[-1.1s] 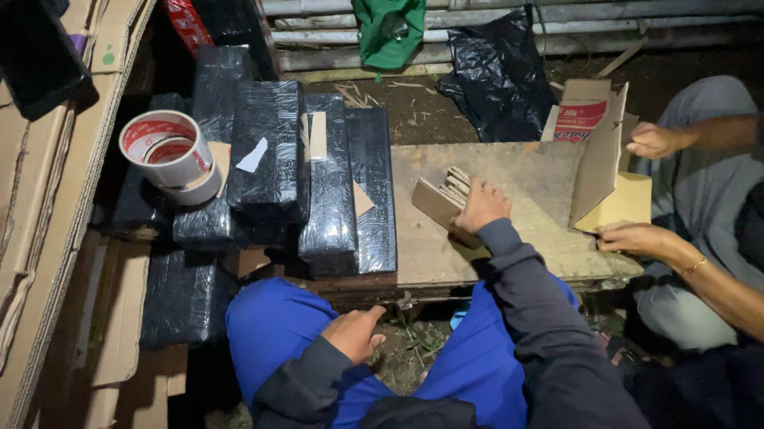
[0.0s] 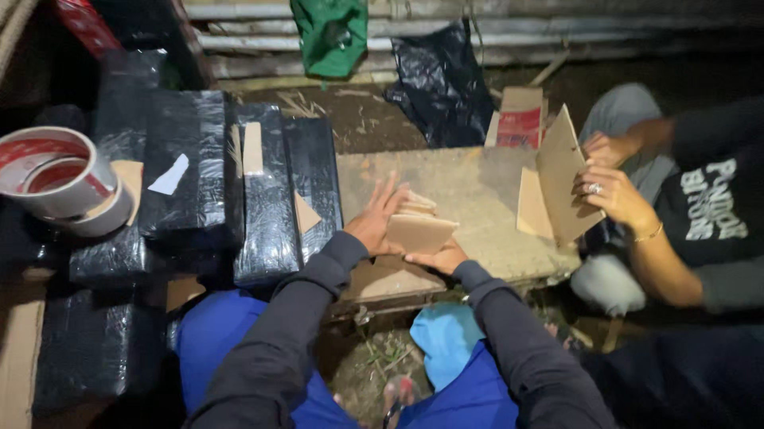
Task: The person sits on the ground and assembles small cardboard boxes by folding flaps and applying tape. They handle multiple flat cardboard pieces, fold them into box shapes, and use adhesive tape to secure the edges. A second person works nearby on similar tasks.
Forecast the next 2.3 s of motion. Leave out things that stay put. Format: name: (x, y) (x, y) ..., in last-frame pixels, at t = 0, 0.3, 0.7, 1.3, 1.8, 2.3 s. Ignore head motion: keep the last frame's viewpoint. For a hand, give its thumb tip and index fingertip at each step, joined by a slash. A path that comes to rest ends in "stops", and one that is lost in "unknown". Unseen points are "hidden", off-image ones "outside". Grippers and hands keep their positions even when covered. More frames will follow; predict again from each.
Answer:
stack of small brown cardboard pieces: (418, 228) (424, 222) (418, 213) (464, 222) (478, 205) hidden
left hand: (399, 251)/(396, 186) (408, 242)/(391, 183) (409, 227)/(398, 189) (405, 288)/(401, 251) (401, 263)/(399, 251) (413, 185)/(409, 183)
right hand: (410, 259)/(410, 235) (412, 251)/(413, 229) (409, 243)/(409, 220) (482, 232)/(495, 197) (485, 214)/(488, 210) (399, 139)/(403, 140)

